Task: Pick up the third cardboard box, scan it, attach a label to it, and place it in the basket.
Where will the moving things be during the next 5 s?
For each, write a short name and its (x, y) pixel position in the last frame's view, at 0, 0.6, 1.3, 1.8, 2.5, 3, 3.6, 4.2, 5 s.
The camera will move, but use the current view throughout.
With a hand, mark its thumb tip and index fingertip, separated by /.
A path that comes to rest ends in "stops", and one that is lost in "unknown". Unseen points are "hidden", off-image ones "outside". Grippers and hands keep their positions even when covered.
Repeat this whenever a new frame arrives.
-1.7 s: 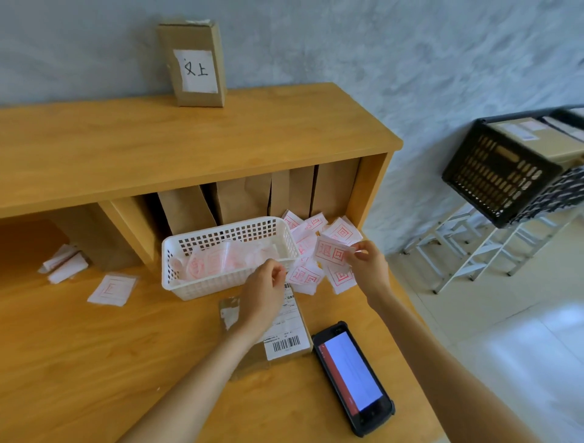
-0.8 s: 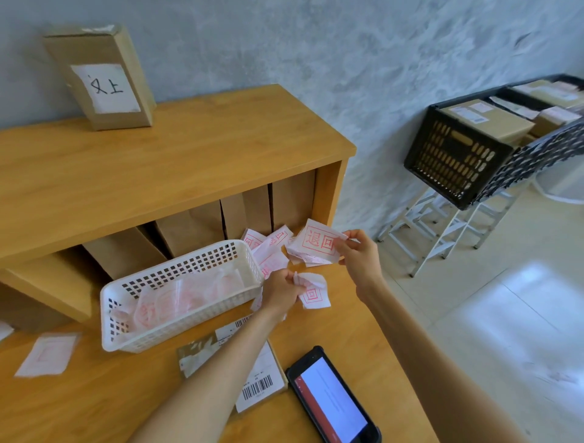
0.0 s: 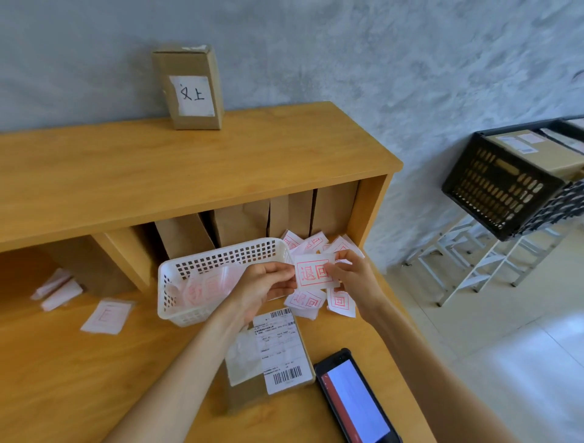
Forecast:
white sticker label with red characters: (314, 271) (293, 279) (272, 284) (272, 276) (306, 259) (293, 265) (278, 275) (276, 315) (236, 339)
translucent label backing paper: hidden hidden hidden (257, 277) (244, 266) (249, 269) hidden hidden hidden
left hand: (294, 274)/(299, 272) (275, 299)/(279, 296) (262, 299)/(266, 300) (260, 291)/(263, 294) (234, 266)/(224, 279) (238, 257)/(235, 259) (270, 271)/(273, 272) (257, 310)/(264, 316) (214, 331)/(216, 351)
right hand: (325, 262)/(329, 261) (302, 271)/(305, 268) (281, 287)/(283, 279) (287, 282)/(285, 287) (328, 259)/(321, 263) (314, 260)/(309, 265) (285, 288)/(283, 283) (293, 304)/(295, 315) (251, 326)/(261, 334)

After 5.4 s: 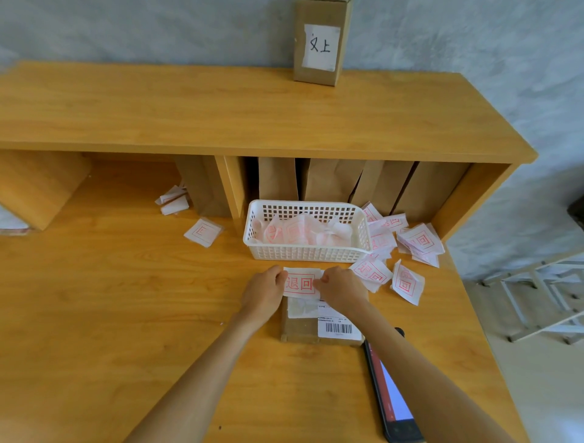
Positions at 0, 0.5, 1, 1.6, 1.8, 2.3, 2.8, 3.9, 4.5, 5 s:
left hand: (285, 272)/(282, 288) (284, 272)/(282, 284) (290, 279)/(285, 284) (288, 271)/(280, 289) (288, 270)/(278, 288) (286, 280)/(286, 257) (295, 288)/(286, 262) (292, 297)/(291, 271) (308, 293)/(290, 295) (323, 294)/(295, 295)
right hand: (317, 277)/(323, 288) (315, 278)/(325, 291) (313, 281)/(329, 293) (318, 271)/(331, 290) (320, 268)/(328, 288) (309, 291)/(315, 271) (310, 297)/(310, 266) (323, 299)/(325, 269) (371, 281)/(376, 263) (385, 295)/(388, 272)

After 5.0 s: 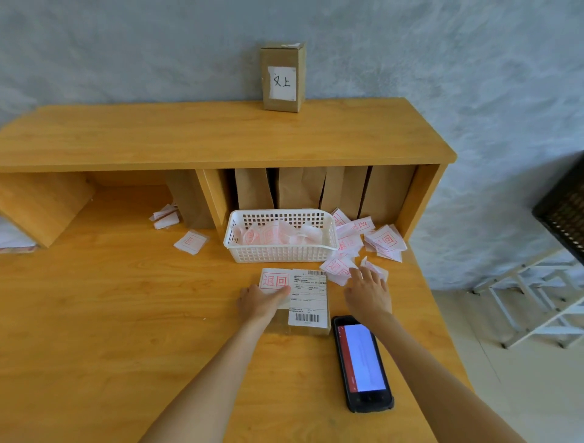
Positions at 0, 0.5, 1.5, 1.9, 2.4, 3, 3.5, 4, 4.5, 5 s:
flat cardboard box with shipping label: (295, 300) (275, 299) outside outside outside outside outside outside outside outside
white sticker label with red characters: (275, 280) (267, 264) outside outside outside outside outside outside outside outside
left hand: (293, 285)/(271, 291) (274, 265)/(257, 262) outside outside outside outside outside outside outside outside
right hand: (348, 283)/(351, 265) (382, 286)/(394, 259) unknown

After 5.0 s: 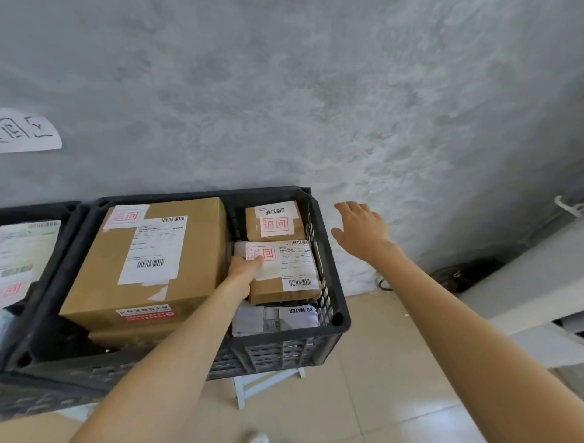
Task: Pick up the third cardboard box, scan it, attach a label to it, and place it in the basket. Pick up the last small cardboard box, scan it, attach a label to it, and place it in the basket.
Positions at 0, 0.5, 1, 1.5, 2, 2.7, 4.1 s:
flat cardboard box with shipping label: (282, 270) (281, 266) (227, 288) (227, 288) (227, 288) hidden hidden
left hand: (261, 257)/(253, 260) (260, 261)/(251, 258) (213, 136)/(209, 136) (102, 34)/outside outside unknown
right hand: (338, 225)/(338, 202) (327, 222)/(328, 201) (320, 133)/(320, 102) (218, 42)/(218, 7) outside unknown

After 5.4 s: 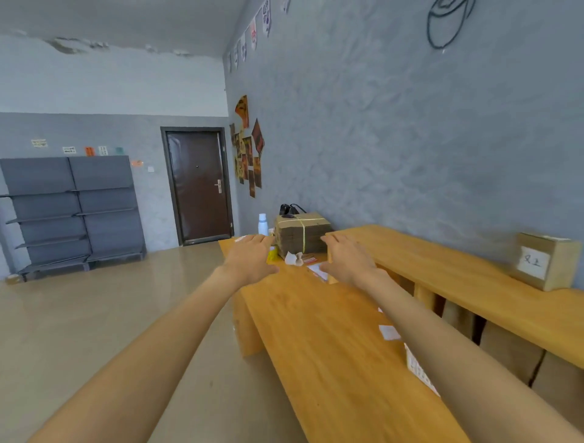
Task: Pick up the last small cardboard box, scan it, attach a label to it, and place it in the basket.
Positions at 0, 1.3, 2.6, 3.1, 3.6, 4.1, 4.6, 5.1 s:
small cardboard box with handwritten note: (544, 261) (544, 261) (541, 259) (522, 247) (468, 258) (406, 293) (399, 354) (404, 368)
left hand: (282, 267)/(274, 239) (499, 250)/(499, 234) (543, 239)/(541, 238) (521, 239)/(518, 223) (465, 252)/(461, 233) (397, 286)/(400, 268) (389, 342)/(391, 318) (394, 322)/(401, 336)
right hand: (318, 262)/(322, 235) (547, 264)/(573, 251) (571, 285)/outside (554, 277)/(579, 262) (503, 287)/(525, 271) (439, 317)/(459, 313) (414, 341)/(409, 370) (409, 360)/(416, 368)

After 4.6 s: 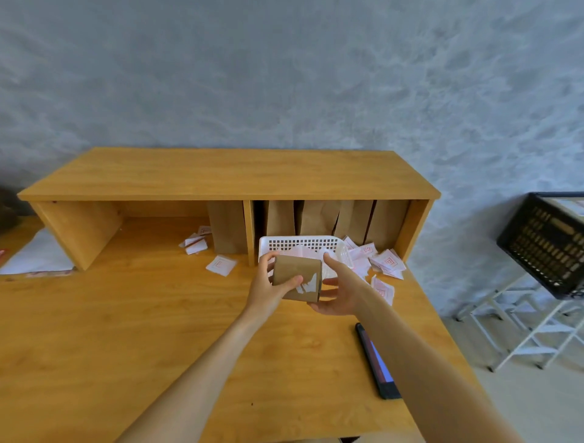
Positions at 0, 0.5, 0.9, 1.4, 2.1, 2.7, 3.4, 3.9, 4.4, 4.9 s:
small cardboard box with handwritten note: (297, 279) (301, 285) (290, 288) (290, 277) (305, 282) (305, 286) (306, 301) (305, 298) (306, 298) (317, 302)
black handheld scanner: (378, 364) (378, 364) (378, 364) (378, 364) (378, 364) (378, 364) (386, 354) (364, 335) (366, 337) (390, 348)
left hand: (303, 276)/(283, 252) (285, 254)/(281, 262) (284, 269)/(282, 269) (281, 255)/(263, 261) (287, 253)/(276, 251) (293, 259)/(290, 268) (296, 278)/(290, 290) (296, 276)/(287, 291) (296, 277)/(289, 292) (303, 278)/(303, 283)
right hand: (317, 257)/(315, 284) (317, 276)/(315, 278) (308, 279)/(313, 273) (283, 292)/(318, 263) (322, 272)/(325, 263) (338, 282)/(355, 277) (355, 344)/(383, 332) (334, 333)/(356, 325) (335, 336)/(357, 324) (361, 334)/(388, 325)

